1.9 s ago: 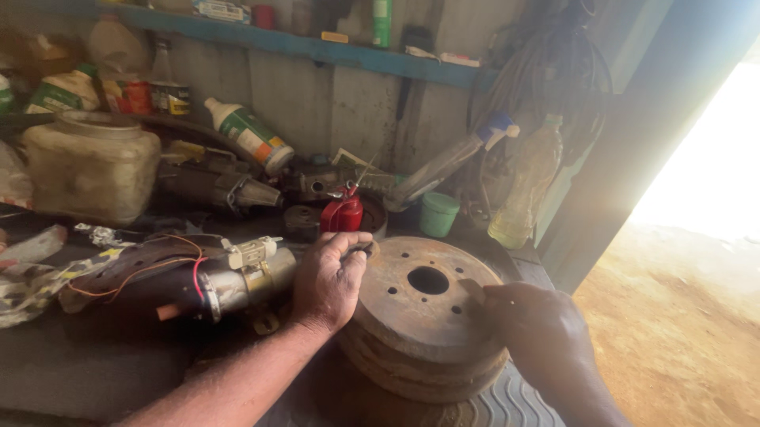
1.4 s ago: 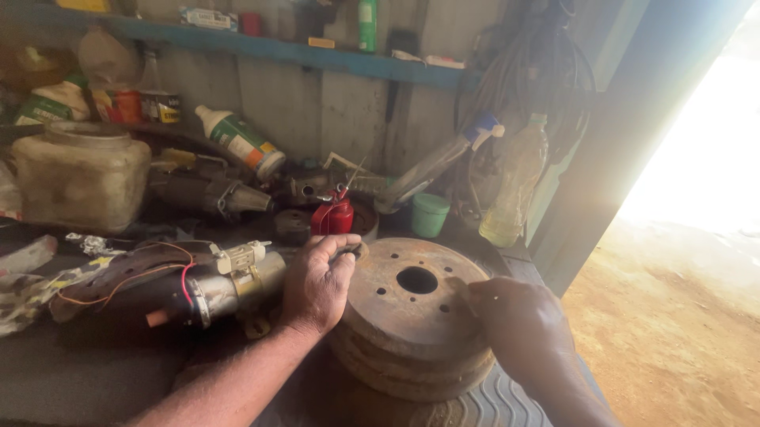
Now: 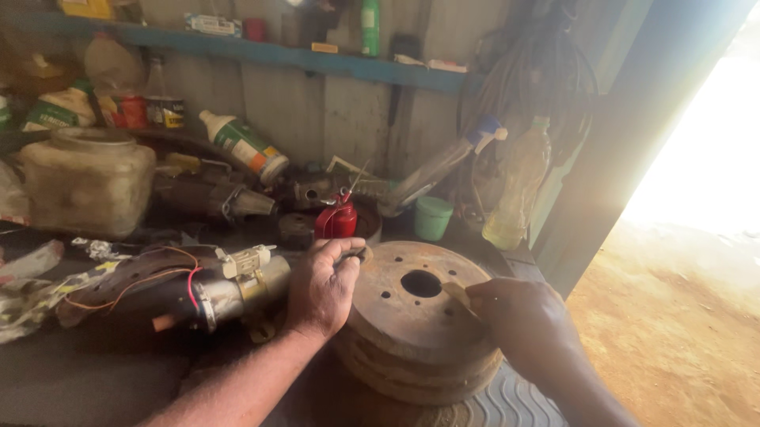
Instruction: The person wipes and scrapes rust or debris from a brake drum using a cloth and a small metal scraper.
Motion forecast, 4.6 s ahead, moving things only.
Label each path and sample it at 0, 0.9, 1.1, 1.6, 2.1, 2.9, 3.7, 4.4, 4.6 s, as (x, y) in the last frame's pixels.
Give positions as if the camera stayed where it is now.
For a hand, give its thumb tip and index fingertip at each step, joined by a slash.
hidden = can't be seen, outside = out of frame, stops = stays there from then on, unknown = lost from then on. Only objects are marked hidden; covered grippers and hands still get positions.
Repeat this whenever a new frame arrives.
flat metal scraper: (460, 295) (458, 295) (458, 296) (465, 295) (461, 297) (451, 306) (454, 305) (449, 315) (449, 316)
right hand: (484, 299)/(474, 290) (485, 304)/(475, 295) (481, 303)/(473, 292) (484, 304)/(473, 298) (487, 308)/(474, 300) (475, 313)/(467, 303) (476, 315)/(468, 303) (473, 323)/(466, 308) (471, 322)/(466, 312)

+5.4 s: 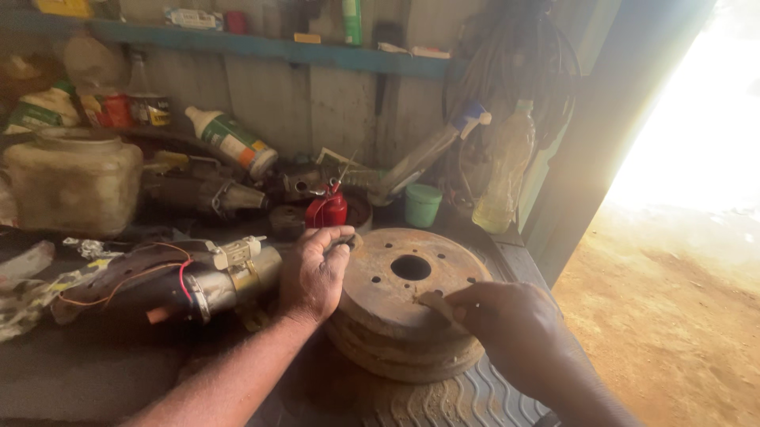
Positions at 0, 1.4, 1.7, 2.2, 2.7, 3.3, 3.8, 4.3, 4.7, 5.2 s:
flat metal scraper: (437, 305) (422, 295) (431, 286) (433, 303) (442, 301) (434, 303) (438, 303) (410, 305) (409, 307) (471, 264)
dirty brown cloth: (350, 242) (348, 240) (348, 241) (351, 242) (346, 241) (348, 243) (347, 242) (349, 242) (348, 243) (373, 259)
left hand: (344, 246)/(349, 232) (342, 245)/(348, 232) (342, 246)/(348, 234) (344, 247)/(349, 233) (342, 248)/(348, 235) (345, 248)/(352, 235) (343, 247)/(350, 234) (342, 247)/(348, 233) (342, 246)/(349, 233) (369, 253)/(383, 246)
right hand: (458, 307)/(452, 296) (442, 304)/(435, 291) (448, 295)/(443, 286) (454, 307)/(450, 292) (454, 306)/(447, 296) (456, 309)/(452, 297) (450, 309)/(442, 296) (432, 310)/(429, 297) (436, 312)/(431, 299) (487, 274)/(484, 264)

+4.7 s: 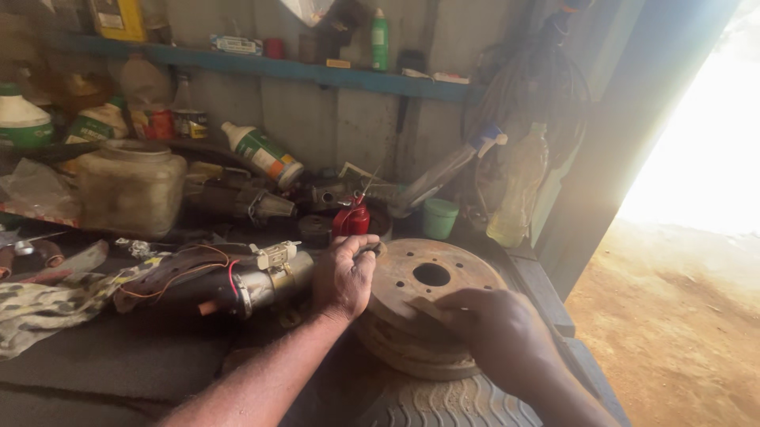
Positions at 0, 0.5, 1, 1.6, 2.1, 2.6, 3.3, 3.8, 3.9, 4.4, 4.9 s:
rusty brake drum: (427, 302) (433, 301) (430, 294) (433, 292) (432, 298) (430, 299) (431, 299) (421, 296) (414, 295) (423, 293) (431, 310)
flat metal scraper: (431, 310) (489, 272) (500, 268) (493, 285) (480, 293) (497, 262) (519, 247) (495, 242) (496, 239) (494, 229) (510, 275)
dirty brown cloth: (374, 249) (399, 264) (372, 310) (361, 309) (382, 261) (372, 251) (373, 234) (374, 216) (368, 225) (376, 236) (382, 238)
left hand: (368, 252)/(374, 240) (395, 258)/(408, 252) (470, 351)/(488, 350) (459, 336)/(469, 335) (372, 260)/(382, 252) (373, 262)/(366, 241) (382, 244)/(370, 228) (384, 231)/(374, 218) (378, 234)/(367, 216) (384, 247)/(377, 231) (393, 247)/(391, 233)
right hand: (457, 315)/(452, 303) (505, 282)/(502, 273) (516, 278)/(510, 268) (506, 290)/(505, 280) (494, 300)/(489, 294) (508, 293)/(505, 270) (518, 270)/(513, 269) (505, 268)/(502, 266) (505, 265)/(500, 262) (504, 260)/(500, 258) (536, 293)/(524, 289)

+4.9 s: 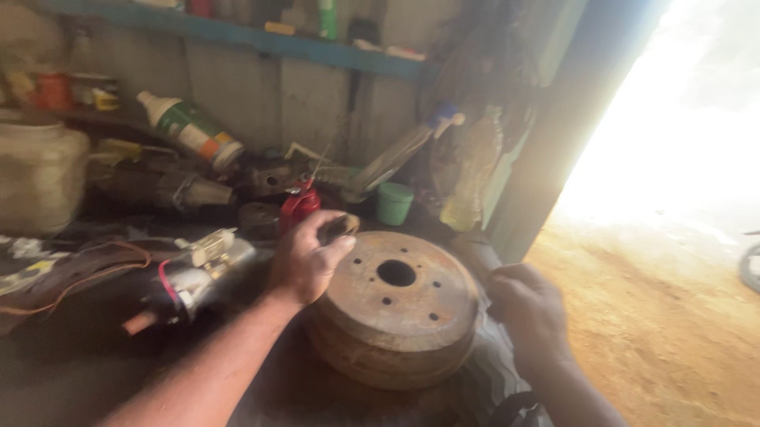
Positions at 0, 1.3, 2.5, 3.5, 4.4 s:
flat metal scraper: (474, 262) (464, 309) (410, 325) (464, 308) (475, 318)
right hand: (499, 280)/(487, 275) (474, 336)/(475, 303) (427, 356)/(425, 305) (475, 334)/(471, 306) (473, 354)/(468, 303)

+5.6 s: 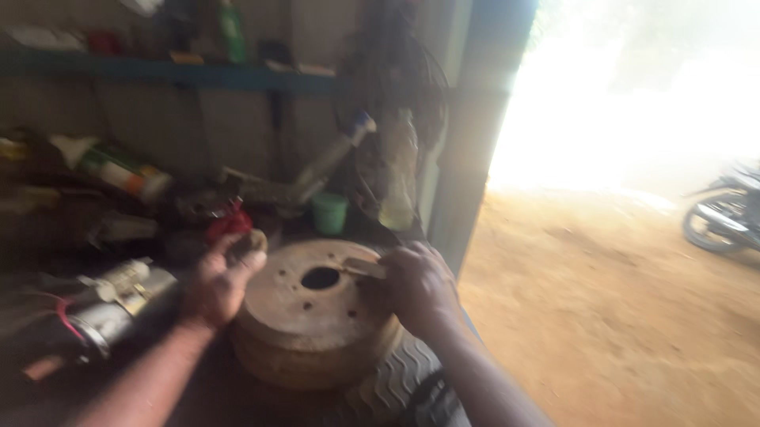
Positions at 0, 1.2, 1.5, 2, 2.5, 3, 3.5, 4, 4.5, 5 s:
flat metal scraper: (366, 268) (355, 238) (361, 241) (364, 241) (356, 251) (349, 264) (349, 277) (356, 268) (364, 274) (364, 283)
left hand: (259, 252)/(260, 237) (348, 241)/(346, 244) (350, 240)/(347, 244) (356, 239)/(352, 242) (347, 251)/(345, 252) (336, 265)/(331, 269) (338, 273)/(332, 275) (346, 268)/(341, 270) (353, 275)/(349, 277) (352, 276)/(347, 277)
right hand: (389, 267)/(382, 258) (396, 244)/(407, 234) (401, 240)/(414, 232) (399, 249)/(399, 235) (396, 250)/(400, 234) (394, 249)/(402, 233) (394, 248)/(405, 232) stops

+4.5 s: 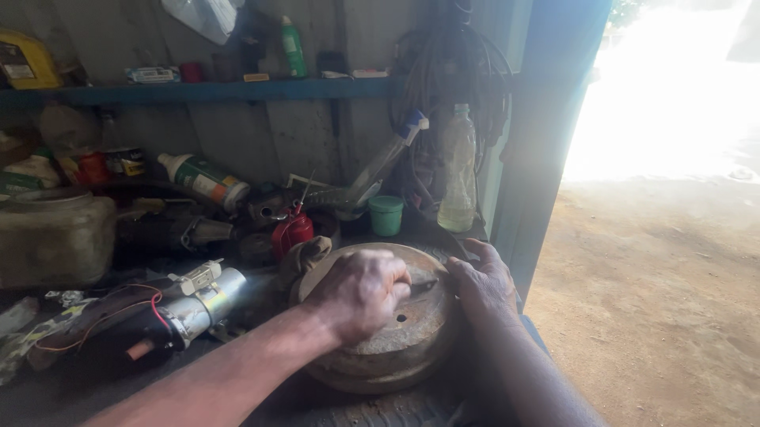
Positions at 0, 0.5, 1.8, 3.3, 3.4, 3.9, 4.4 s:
flat metal scraper: (419, 288) (419, 298) (396, 267) (394, 274) (400, 286) (424, 263) (437, 267)
dirty brown cloth: (306, 255) (306, 255) (306, 255) (306, 255) (306, 255) (306, 255) (291, 265)
left hand: (408, 290)/(404, 291) (407, 290)/(402, 291) (385, 257)/(389, 261) (383, 274)/(384, 276) (388, 279)/(386, 280) (396, 257)/(395, 251) (364, 258)/(363, 252)
right hand: (452, 261)/(469, 240) (452, 262)/(470, 241) (448, 262)/(461, 246) (447, 266)/(464, 246) (447, 266)/(463, 245) (414, 262)/(420, 248) (455, 269)/(451, 259)

